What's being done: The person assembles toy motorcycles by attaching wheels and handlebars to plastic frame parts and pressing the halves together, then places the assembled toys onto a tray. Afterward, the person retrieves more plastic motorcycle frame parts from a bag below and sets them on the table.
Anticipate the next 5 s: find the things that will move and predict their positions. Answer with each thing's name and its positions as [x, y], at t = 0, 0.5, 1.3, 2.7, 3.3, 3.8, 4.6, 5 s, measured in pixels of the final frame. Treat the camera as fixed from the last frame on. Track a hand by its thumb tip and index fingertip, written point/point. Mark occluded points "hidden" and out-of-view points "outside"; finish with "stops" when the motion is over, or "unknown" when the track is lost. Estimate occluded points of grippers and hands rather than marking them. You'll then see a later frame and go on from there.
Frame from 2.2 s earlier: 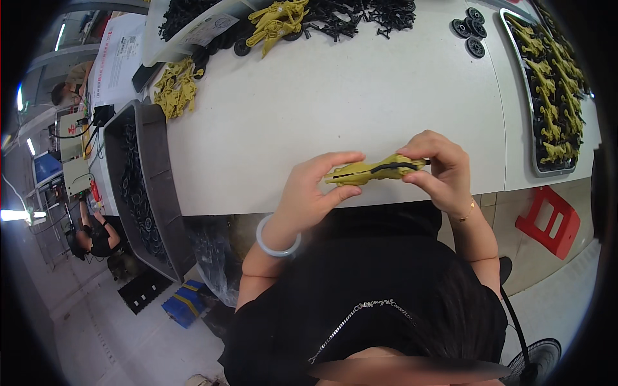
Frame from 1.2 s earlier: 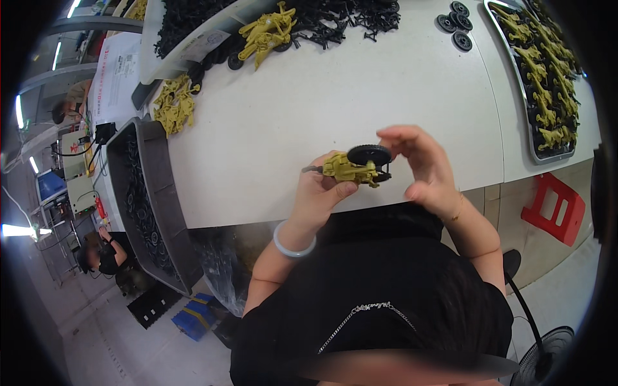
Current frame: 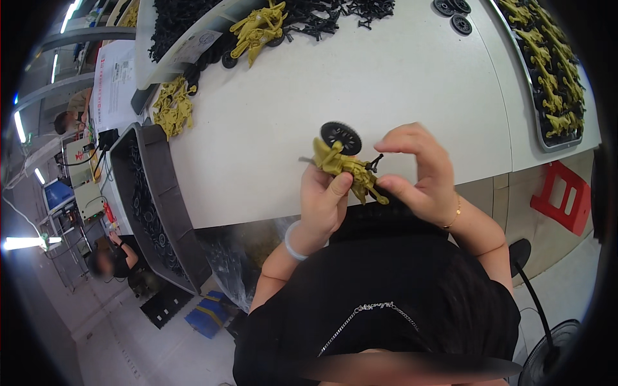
yellow toy motorcycle: [348, 166] [352, 173] [348, 169] [573, 100] hidden hidden hidden hidden
yellow motorcycle frame half: hidden hidden hidden hidden hidden hidden [210, 50] [256, 142]
left hand: [345, 180]/[346, 152] [358, 185]/[359, 156] [354, 179]/[349, 151] [374, 186]/[379, 166] [388, 184]/[385, 165] [337, 196]/[333, 182] [243, 58]/[237, 37] [275, 132]/[271, 130]
right hand: [375, 180]/[379, 155] [380, 177]/[385, 168] [376, 183]/[382, 181] unknown

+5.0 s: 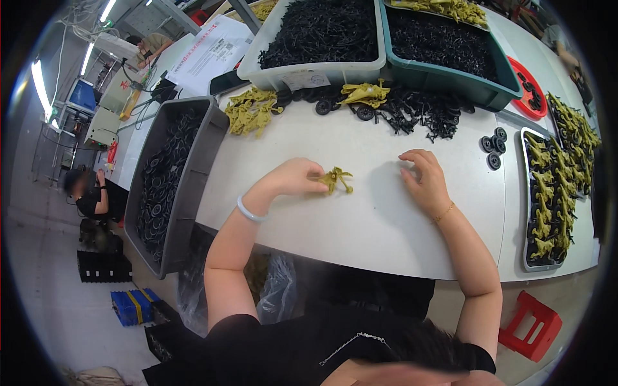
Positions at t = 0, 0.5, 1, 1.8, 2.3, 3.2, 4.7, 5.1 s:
yellow motorcycle frame half: [333, 179] [338, 179] [338, 179] [358, 191] stops
yellow motorcycle frame half: [365, 95] [368, 90] [388, 156] [383, 175] [406, 145] [418, 238] [433, 210] [439, 202]
yellow motorcycle frame half: hidden [357, 90] [368, 156] [345, 162] [255, 192] stops
left hand: [325, 184]/[321, 182] [347, 102]/[357, 86] [371, 163]/[373, 148] [339, 207]/[345, 186] [346, 196]/[353, 181] [397, 236]/[390, 223] [263, 147]/[265, 147] [255, 166]/[258, 160]
right hand: [405, 172]/[403, 161] [411, 164]/[410, 155] [405, 166]/[412, 143] [365, 142]/[363, 141] [394, 179]/[390, 172] [432, 233]/[433, 224] [453, 215]/[461, 218] [471, 196]/[478, 187]

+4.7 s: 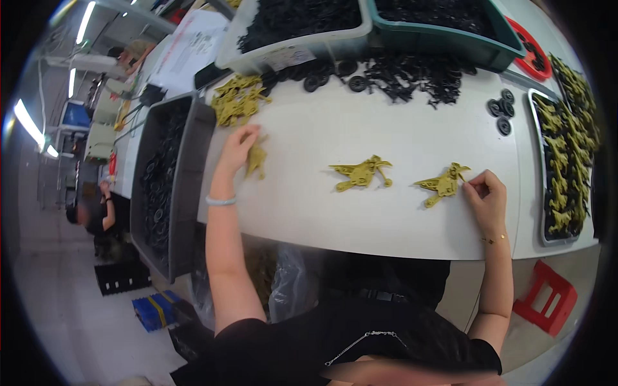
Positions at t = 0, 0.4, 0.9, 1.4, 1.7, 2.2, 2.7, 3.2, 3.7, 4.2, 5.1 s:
black spoked toy wheel: [311, 84] [311, 84] [305, 89] [305, 146] [330, 192] [336, 192] [338, 181] [333, 175] [333, 175] [333, 175] hidden
black spoked toy wheel: [503, 125] [503, 125] [498, 150] [383, 184] [381, 185] [382, 184] [385, 180] [380, 182] stops
black spoked toy wheel: hidden hidden hidden [314, 91] [314, 91] [314, 91] [314, 91] [313, 92] [393, 150] [432, 193] [437, 187]
black spoked toy wheel: [493, 108] [493, 108] [493, 108] [493, 108] [493, 108] [493, 108] [493, 108] [494, 121] [470, 171] [467, 175] [475, 182]
left hand: [252, 136]/[255, 136] [246, 158]/[249, 151] [309, 98]/[306, 88] [310, 160]/[306, 136] [333, 206]/[332, 182] [335, 208]/[337, 187] [333, 197]/[338, 177] [315, 101]/[310, 90] [388, 164]/[391, 141] [422, 210]/[432, 193] [358, 177]/[369, 158]
right hand: [464, 187]/[473, 190] [482, 165]/[488, 155] [492, 154]/[497, 144] [385, 200]/[383, 182] [383, 201]/[381, 180] [384, 199]/[382, 178] [387, 199]/[387, 183] [493, 129]/[495, 121] [468, 185]/[469, 164] [462, 189]/[465, 169] [408, 106]/[402, 105]

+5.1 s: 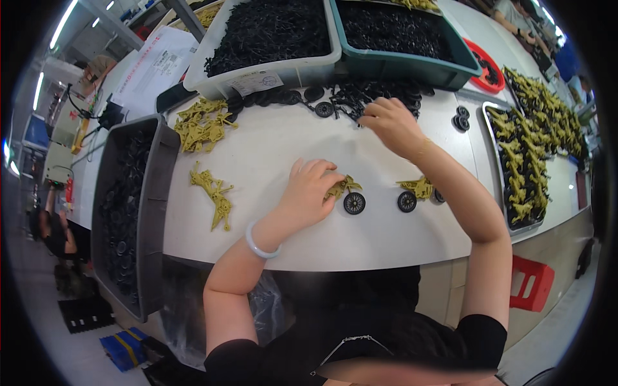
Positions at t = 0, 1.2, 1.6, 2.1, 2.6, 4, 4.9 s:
yellow motorcycle frame half: [338, 187] [342, 182] [341, 181] [342, 181] [340, 176] [340, 172] [332, 173]
black spoked toy wheel: [354, 203] [354, 203] [354, 203] [354, 203] [357, 187] [358, 172] [349, 173]
black toy handlebar: [359, 122] [352, 167] [348, 169] [343, 170] [338, 162] [334, 157] [325, 157]
small black toy kickstand: hidden hidden hidden hidden [392, 127] [342, 187] [334, 192]
left hand: [330, 197]/[340, 179] [337, 196]/[332, 185] [338, 199]/[332, 188] [338, 198]/[332, 188] [339, 199]/[329, 185] [340, 196]/[334, 187] [326, 193]/[327, 181]
right hand: [375, 129]/[370, 128] [358, 170]/[355, 172] [354, 172]/[352, 172] [352, 170]/[348, 168] [402, 135]/[403, 131] [364, 197]/[356, 192] [360, 208]/[348, 195]

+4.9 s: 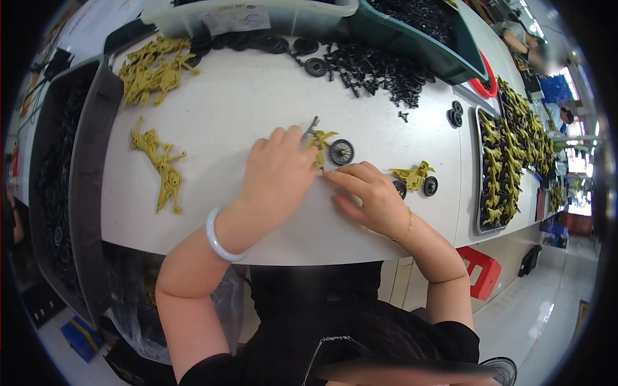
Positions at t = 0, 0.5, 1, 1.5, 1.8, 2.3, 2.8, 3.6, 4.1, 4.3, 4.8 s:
yellow motorcycle frame half: [319, 148] [291, 150] stops
yellow motorcycle frame half: [413, 178] [410, 178] [391, 173] [394, 173] [396, 172] [396, 173] [396, 166] [399, 168] [398, 162] [413, 171] [424, 176]
black spoked toy wheel: [341, 152] [324, 162] stops
black spoked toy wheel: [399, 189] hidden hidden hidden hidden hidden hidden hidden hidden [403, 202] [408, 200]
black spoked toy wheel: [431, 185] [431, 185] [431, 185] [431, 185] [431, 185] [431, 185] [419, 179] [419, 175] [415, 170] [426, 172] [439, 177]
black toy handlebar: hidden [355, 88] [402, 118] [398, 156] [395, 162] [397, 159] [391, 151] [391, 157] [393, 150] [408, 152] [426, 156]
small black toy kickstand: [322, 173] [299, 174] stops
small black toy kickstand: [404, 117] [404, 117] [404, 117] [404, 117] [404, 117] [404, 117] [427, 149] [400, 190] hidden hidden hidden
left hand: [306, 170]/[310, 157] [401, 212]/[412, 196] [388, 201]/[394, 189] [388, 194]/[391, 186] [390, 196]/[394, 185] [390, 194]/[396, 184] [386, 203]/[397, 176] [386, 215]/[399, 178] [387, 217]/[399, 178] [390, 208]/[402, 174] [183, 202]/[161, 194]
right hand: [345, 193]/[334, 177] [372, 92]/[363, 88] [403, 131]/[405, 124] [403, 161]/[398, 159] [403, 165]/[399, 163] [407, 148]/[403, 143] [426, 156]/[428, 152] [401, 195]/[406, 196] [402, 190]/[405, 188] [416, 188]/[421, 190] [393, 199]/[398, 185]

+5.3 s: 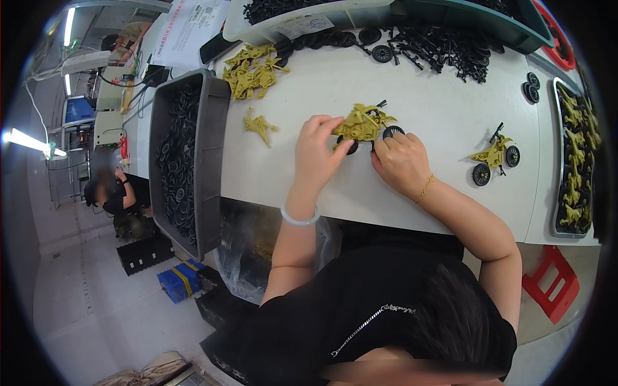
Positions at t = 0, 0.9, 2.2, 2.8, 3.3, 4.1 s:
yellow motorcycle frame half: [365, 131] [368, 133] [361, 156] [367, 158] [386, 150] [442, 180]
yellow motorcycle frame half: [357, 123] [367, 131] [359, 155] [365, 158] [386, 156] [438, 186]
black spoked toy wheel: [348, 145] [356, 152] [378, 187] [381, 189] hidden hidden
black spoked toy wheel: [393, 135] [395, 127] [379, 133] [383, 144] [426, 144] hidden
black toy handlebar: [380, 105] [365, 109] [339, 140] [347, 139] [391, 136] [460, 185]
left hand: [348, 146]/[340, 124] [365, 149]/[356, 130] [363, 165]/[365, 141] [372, 169]/[370, 152] [362, 165]/[361, 144] [403, 185]/[409, 161]
right hand: [377, 157]/[386, 160] [388, 153]/[394, 160] [390, 168]/[385, 158] [388, 178]/[390, 161] [398, 153]/[395, 138] [453, 197]/[456, 169]

